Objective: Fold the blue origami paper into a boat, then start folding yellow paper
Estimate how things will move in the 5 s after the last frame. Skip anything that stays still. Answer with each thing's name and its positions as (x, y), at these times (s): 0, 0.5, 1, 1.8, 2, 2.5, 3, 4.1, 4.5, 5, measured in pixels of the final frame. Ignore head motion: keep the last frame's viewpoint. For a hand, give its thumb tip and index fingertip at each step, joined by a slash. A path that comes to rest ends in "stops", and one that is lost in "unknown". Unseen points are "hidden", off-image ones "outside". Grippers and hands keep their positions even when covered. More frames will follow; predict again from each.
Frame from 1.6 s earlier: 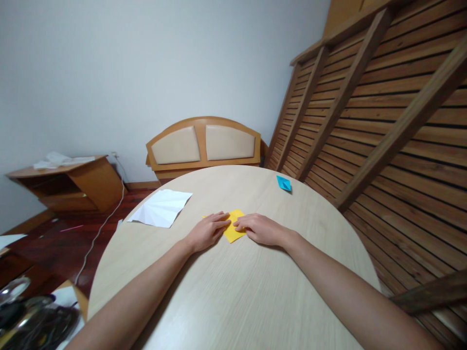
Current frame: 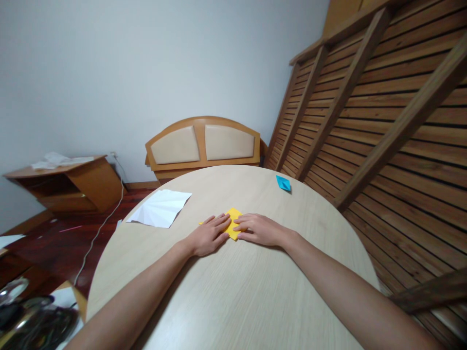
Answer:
left hand: (229, 236)/(234, 221) (228, 236)/(236, 227) (222, 223)/(226, 223) (221, 216)/(220, 216) (221, 215)/(219, 216) (214, 215)/(213, 215) (228, 235)/(235, 233) (230, 237)/(234, 236) (229, 234)/(231, 234) (226, 226)/(223, 232)
right hand: (237, 237)/(233, 235) (238, 226)/(237, 231) (241, 225)/(237, 223) (241, 213)/(238, 214) (242, 213)/(240, 216) (247, 215)/(245, 211) (248, 219)/(244, 211) (241, 234)/(237, 231) (242, 228)/(239, 230) (242, 227)/(243, 229)

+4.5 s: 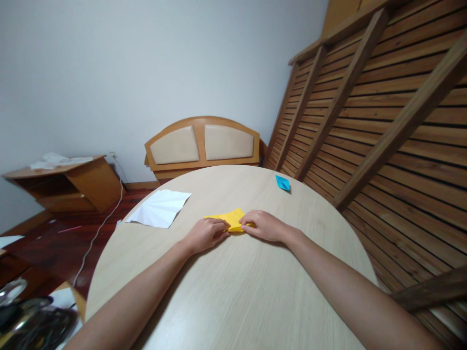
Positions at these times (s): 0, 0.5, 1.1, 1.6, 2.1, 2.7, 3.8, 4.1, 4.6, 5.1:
left hand: (229, 234)/(231, 233) (226, 225)/(223, 231) (224, 227)/(221, 230) (218, 226)/(218, 226) (230, 235)/(237, 232) (227, 229)/(231, 228) (232, 234)/(239, 230) (232, 236)/(235, 234) (232, 241)/(234, 231) (232, 238)/(238, 231)

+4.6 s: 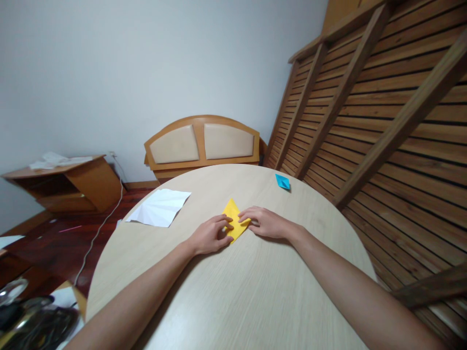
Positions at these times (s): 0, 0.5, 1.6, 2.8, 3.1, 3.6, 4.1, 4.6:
yellow origami paper: (235, 221) (235, 221) (237, 223) (237, 223) (236, 221) (233, 216) (231, 212) (234, 212)
left hand: (232, 239)/(234, 229) (232, 236)/(238, 229) (232, 244)/(240, 223) (230, 239)/(241, 231) (229, 238)/(239, 228) (232, 228)/(235, 225) (230, 218)/(234, 218) (232, 220)/(237, 219)
right hand: (250, 226)/(238, 223) (247, 227)/(239, 232) (240, 225)/(234, 215) (233, 241)/(233, 210) (239, 223)/(238, 205) (239, 209)/(233, 203) (232, 207)/(232, 199) (233, 207)/(237, 198)

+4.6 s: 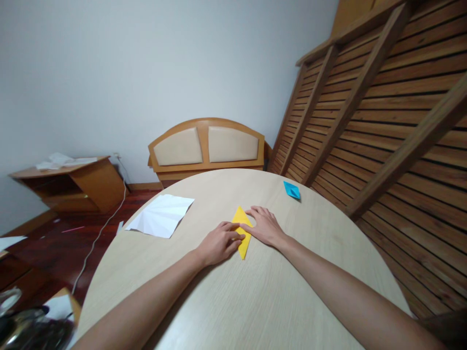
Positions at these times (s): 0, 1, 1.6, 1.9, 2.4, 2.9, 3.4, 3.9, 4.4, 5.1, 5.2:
yellow origami paper: (243, 230) (240, 239) (241, 241) (240, 242) (238, 241) (240, 240) (239, 238) (238, 242) (239, 245) stops
left hand: (241, 242)/(246, 239) (238, 245)/(240, 231) (236, 237)/(237, 228) (231, 242)/(236, 232) (224, 242)/(231, 238) (227, 232)/(228, 231) (228, 227)/(225, 227) (227, 229)/(228, 228) (231, 230)/(231, 229) (230, 228)/(234, 227) (230, 229)/(234, 226)
right hand: (242, 224)/(245, 213) (241, 237)/(242, 231) (252, 242)/(245, 237) (252, 244)/(247, 244) (254, 240)/(249, 240) (249, 231)/(246, 228) (247, 224)/(247, 224) (246, 226)/(247, 228) stops

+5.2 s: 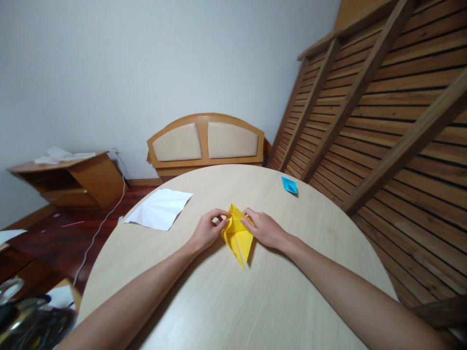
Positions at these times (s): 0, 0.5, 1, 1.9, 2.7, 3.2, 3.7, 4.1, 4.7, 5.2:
yellow origami paper: (237, 234) (238, 232) (240, 235) (236, 239) (233, 237) (231, 228) (229, 225) (233, 224) (237, 227) (236, 228)
left hand: (228, 219)/(231, 217) (227, 221)/(228, 217) (229, 223)/(229, 219) (226, 224)/(225, 218) (224, 224)/(225, 213) (227, 225)/(233, 218) (227, 228)/(223, 214) (231, 230)/(233, 215) stops
right hand: (242, 219)/(241, 221) (247, 226)/(244, 219) (247, 226)/(244, 221) (234, 236)/(237, 227) (234, 246)/(234, 233) (237, 238)/(226, 233) (229, 256)/(228, 226) (230, 256)/(228, 226) (233, 247)/(230, 215) (233, 247)/(229, 218)

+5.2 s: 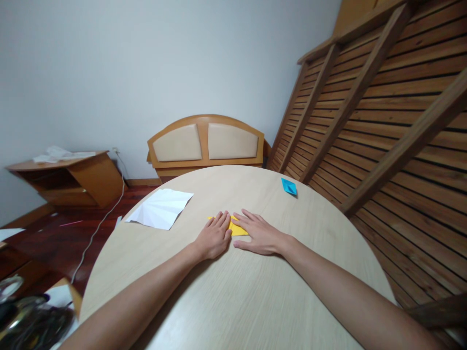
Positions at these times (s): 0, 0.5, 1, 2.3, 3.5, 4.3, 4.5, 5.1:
yellow origami paper: (236, 227) (234, 222) (229, 213) (224, 214) (227, 207) stops
left hand: (231, 231)/(231, 216) (232, 230)/(230, 215) (230, 227)/(230, 215) (216, 219)/(217, 205) (207, 215)/(207, 206) (231, 226)/(236, 214) (232, 226)/(235, 214) (218, 222)/(217, 210)
right hand: (234, 246)/(230, 218) (243, 241)/(236, 220) (226, 253)/(229, 225) (231, 258)/(226, 230) unknown

